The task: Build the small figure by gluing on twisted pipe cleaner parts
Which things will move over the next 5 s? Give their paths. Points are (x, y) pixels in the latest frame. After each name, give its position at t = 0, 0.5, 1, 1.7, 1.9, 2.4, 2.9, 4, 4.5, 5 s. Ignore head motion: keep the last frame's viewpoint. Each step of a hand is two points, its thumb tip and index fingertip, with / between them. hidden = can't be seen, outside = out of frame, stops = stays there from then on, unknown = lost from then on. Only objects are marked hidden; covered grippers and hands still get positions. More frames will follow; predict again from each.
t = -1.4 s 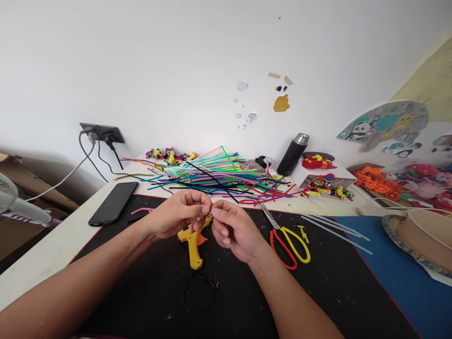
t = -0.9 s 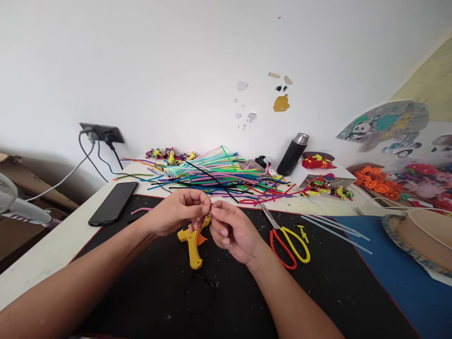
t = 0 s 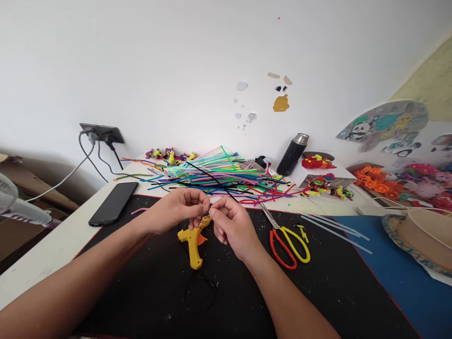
tiny twisted pipe cleaner piece: (209, 209) (208, 209) (208, 210) (207, 214) (207, 215) (206, 218) stops
left hand: (215, 209)/(206, 213) (211, 212)/(204, 215) (211, 214)/(204, 215) (209, 217)/(202, 219) (209, 218)/(203, 220) stops
right hand: (209, 209)/(215, 213) (207, 212)/(210, 217) (207, 213)/(212, 218) (206, 217)/(210, 221) stops

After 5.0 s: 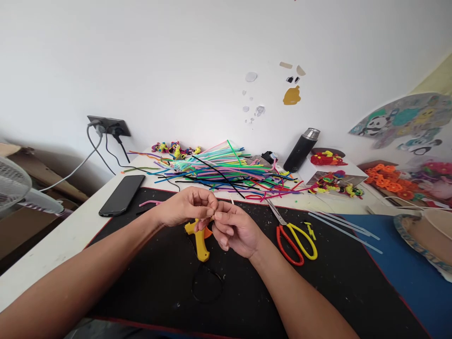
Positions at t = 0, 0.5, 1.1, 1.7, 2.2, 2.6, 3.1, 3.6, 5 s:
tiny twisted pipe cleaner piece: (214, 213) (214, 211) (218, 201) (218, 203) (218, 203) (218, 204) (218, 204) (220, 203) (222, 198)
left hand: (218, 215)/(212, 215) (218, 213)/(211, 214) (219, 201)/(214, 204) (221, 203)/(215, 207) (221, 204)/(215, 208) (222, 205)/(215, 208) (221, 205)/(215, 208) (223, 204)/(218, 206) (224, 194)/(219, 199)
right hand: (215, 214)/(217, 216) (216, 213)/(218, 215) (220, 204)/(220, 209) (219, 203)/(220, 210) (218, 204)/(219, 212) (219, 205)/(220, 212) (218, 207)/(220, 212) (221, 204)/(222, 211) (223, 199)/(226, 203)

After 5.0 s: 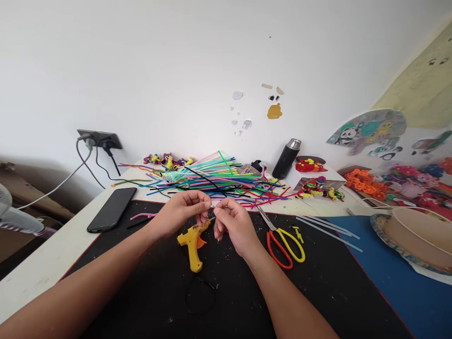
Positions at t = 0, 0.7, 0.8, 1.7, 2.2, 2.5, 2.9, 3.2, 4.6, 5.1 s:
left hand: (215, 203)/(210, 209) (213, 210)/(208, 214) (213, 208)/(207, 213) (213, 211)/(205, 215) (213, 212)/(208, 214) (214, 213)/(207, 216) (214, 206)/(207, 210) (214, 208)/(207, 211) (211, 205)/(204, 210) (210, 208)/(203, 213)
right hand: (214, 208)/(217, 212) (211, 210)/(214, 215) (210, 210)/(214, 215) (211, 208)/(215, 212) (211, 208)/(213, 212) (211, 208)/(213, 214) (211, 207)/(213, 211) (211, 208)/(212, 212) (265, 237)/(267, 237) (279, 248)/(278, 239)

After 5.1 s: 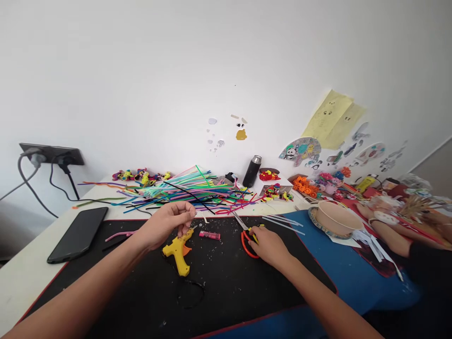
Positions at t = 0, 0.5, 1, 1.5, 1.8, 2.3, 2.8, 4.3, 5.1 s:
scissors with red and yellow handles: (248, 233) (247, 228) (215, 230) (202, 203) (205, 209) (204, 213) stops
tiny twisted pipe cleaner piece: (195, 212) (198, 213) (204, 215) (180, 192) (180, 191) (187, 193) (188, 195) stops
left hand: (200, 213)/(192, 218) (203, 211)/(197, 217) (206, 209)/(201, 215) (185, 187)/(182, 193) (183, 189)/(179, 197) (190, 193)/(186, 198) (191, 194)/(186, 199) (191, 196)/(187, 201) (191, 198)/(186, 203)
right hand: (252, 242)/(251, 235) (247, 231)/(248, 234) (218, 224)/(211, 232) (202, 200)/(191, 204) (210, 206)/(191, 210) (200, 209)/(188, 219) (197, 213)/(186, 223) (195, 214)/(187, 225) (194, 216)/(189, 227)

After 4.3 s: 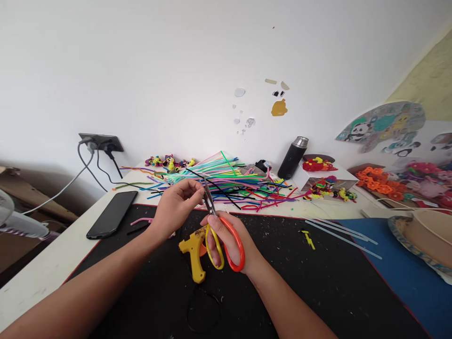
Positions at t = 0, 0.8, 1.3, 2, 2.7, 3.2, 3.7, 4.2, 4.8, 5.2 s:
left hand: (207, 189)/(203, 193) (207, 191)/(202, 195) (207, 195)/(203, 196) (207, 190)/(201, 195) (206, 190)/(201, 194) (206, 192)/(203, 196) (205, 193)/(203, 196) (205, 195)/(204, 197) (204, 198)/(203, 201) (207, 191)/(203, 196)
right hand: (209, 215)/(201, 224) (207, 216)/(203, 227) (203, 223)/(203, 230) (208, 214)/(205, 224) (216, 209)/(200, 225) (216, 208)/(200, 226) (213, 210)/(201, 228) (212, 211)/(203, 229) (203, 220)/(204, 234) (213, 211)/(211, 225)

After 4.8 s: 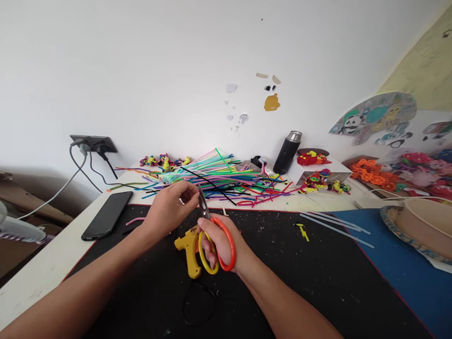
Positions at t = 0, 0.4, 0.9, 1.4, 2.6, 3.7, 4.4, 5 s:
scissors with red and yellow handles: (210, 224) (215, 216) (230, 221) (261, 245) stops
tiny twisted pipe cleaner piece: (198, 192) (195, 188) (193, 187) (198, 203) (209, 211) stops
left hand: (197, 195)/(196, 198) (199, 188)/(195, 194) (198, 186)/(192, 197) (204, 201)/(198, 208) (209, 217)/(204, 219) (212, 213)/(210, 215) (208, 211)/(210, 214) (207, 212)/(210, 213)
right hand: (195, 216)/(198, 230) (205, 208)/(204, 222) (220, 211)/(222, 223) (263, 244)/(263, 237) (211, 211)/(213, 214) (212, 208)/(215, 212) stops

